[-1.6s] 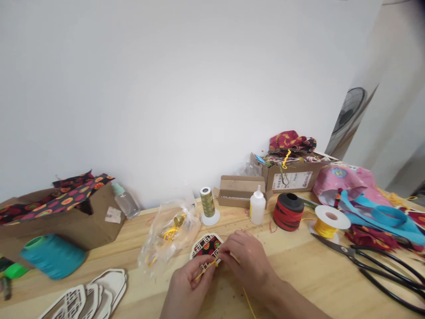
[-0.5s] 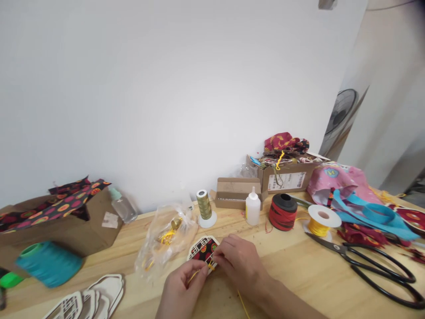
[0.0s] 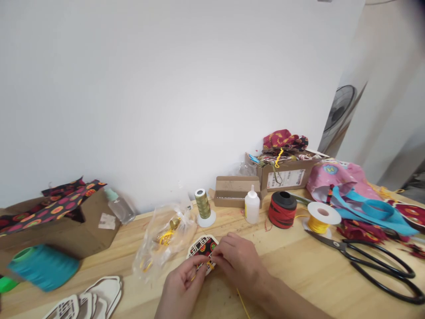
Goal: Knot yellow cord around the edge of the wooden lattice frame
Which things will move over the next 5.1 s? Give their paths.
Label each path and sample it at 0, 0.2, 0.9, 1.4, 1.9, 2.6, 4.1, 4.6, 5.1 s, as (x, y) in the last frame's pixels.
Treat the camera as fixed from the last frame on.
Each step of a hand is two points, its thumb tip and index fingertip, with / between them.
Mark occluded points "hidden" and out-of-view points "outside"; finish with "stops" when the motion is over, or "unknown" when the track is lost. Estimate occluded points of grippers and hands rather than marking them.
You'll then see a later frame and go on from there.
wooden lattice frame with patterned fabric: (203, 253) (204, 253) (205, 254) (205, 253) (203, 255) (203, 254) (198, 259) (198, 263) (196, 263)
length of yellow cord: (210, 262) (210, 263) (211, 264) (211, 263) (211, 266) (209, 265) (206, 275) (212, 282) (206, 282)
left hand: (209, 263)/(210, 261) (211, 264)/(212, 264) (213, 266)/(210, 272) (210, 264)/(210, 264) (215, 266)/(214, 273) (211, 266)/(216, 264) (209, 270)/(212, 279) (203, 270)/(208, 282) (201, 271)/(207, 284)
right hand: (214, 257)/(214, 260) (215, 255)/(216, 259) (214, 256)/(216, 259) (214, 256)/(215, 258) (214, 257)/(215, 261) (213, 257)/(213, 262) (210, 268)/(211, 274) unknown

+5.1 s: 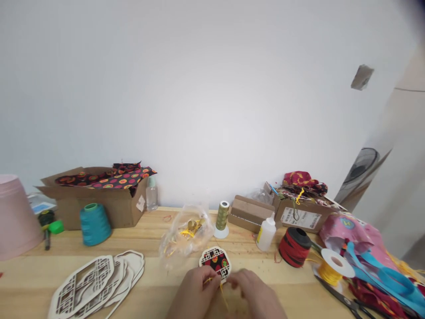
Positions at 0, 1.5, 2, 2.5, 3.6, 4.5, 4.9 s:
wooden lattice frame with patterned fabric: (215, 263) (215, 254) (218, 253) (218, 255) stops
length of yellow cord: (222, 284) hidden hidden (223, 272) (220, 271) stops
right hand: outside/(228, 289) (220, 275)/(218, 268) (221, 273)/(222, 267) (226, 270)/(223, 271) (226, 268)/(223, 275) (227, 267)/(225, 273) (228, 265)/(225, 273)

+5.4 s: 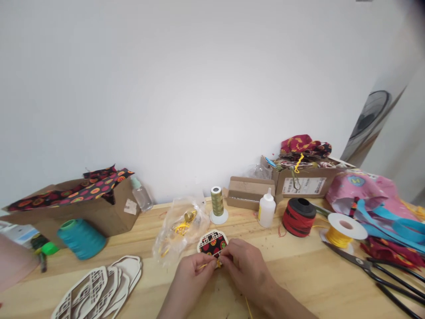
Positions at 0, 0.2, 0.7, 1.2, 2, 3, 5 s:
left hand: (219, 258)/(223, 260) (221, 259)/(222, 266) (217, 258)/(220, 264) (221, 260)/(221, 270) (219, 263)/(217, 266) (219, 265)/(216, 254) (222, 267)/(221, 275)
right hand: (225, 255)/(223, 262) (225, 252)/(223, 261) (218, 260)/(212, 270) (218, 274)/(211, 266) (222, 268)/(218, 271) (221, 265)/(217, 270) (224, 267)/(218, 269)

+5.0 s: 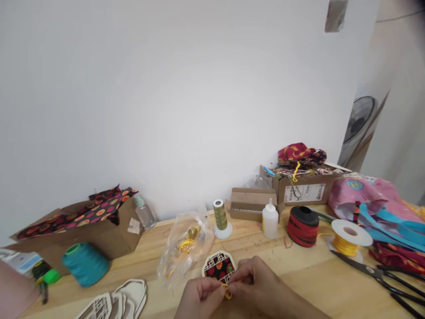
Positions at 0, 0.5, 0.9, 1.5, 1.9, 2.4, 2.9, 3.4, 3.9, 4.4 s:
length of yellow cord: (226, 289) (226, 281) (226, 280) (228, 283) (228, 285) (229, 282) stops
left hand: (229, 288)/(229, 297) (229, 284)/(236, 279) (226, 280)/(230, 276) (230, 283)/(234, 281) (230, 283)/(234, 286) (228, 283)/(234, 282) (231, 286)/(233, 281) (231, 283)/(231, 284) (229, 282)/(228, 286) (230, 286)/(232, 288)
right hand: (231, 288)/(225, 290) (234, 273)/(231, 279) (236, 271)/(232, 271) (233, 277)/(227, 284) (231, 280)/(228, 290) (233, 271)/(229, 280) (234, 271)/(230, 280) (235, 269)/(232, 279) (234, 272)/(230, 282) (232, 283)/(226, 282)

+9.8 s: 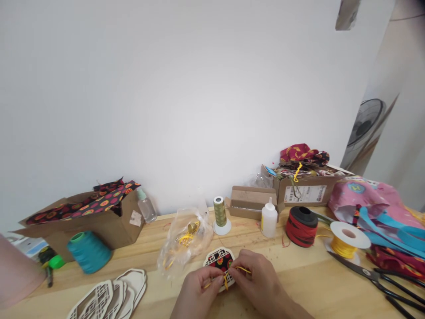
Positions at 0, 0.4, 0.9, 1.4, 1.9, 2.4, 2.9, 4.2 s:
length of yellow cord: (226, 277) (225, 279) (226, 276) (226, 278) (226, 280) (223, 278) (226, 270) (221, 271)
right hand: (232, 268)/(229, 276) (231, 273)/(226, 278) (230, 273)/(225, 279) (231, 271)/(228, 276) (230, 271)/(227, 276) (236, 256)/(238, 269) (240, 267)/(229, 265) (221, 279)/(217, 272)

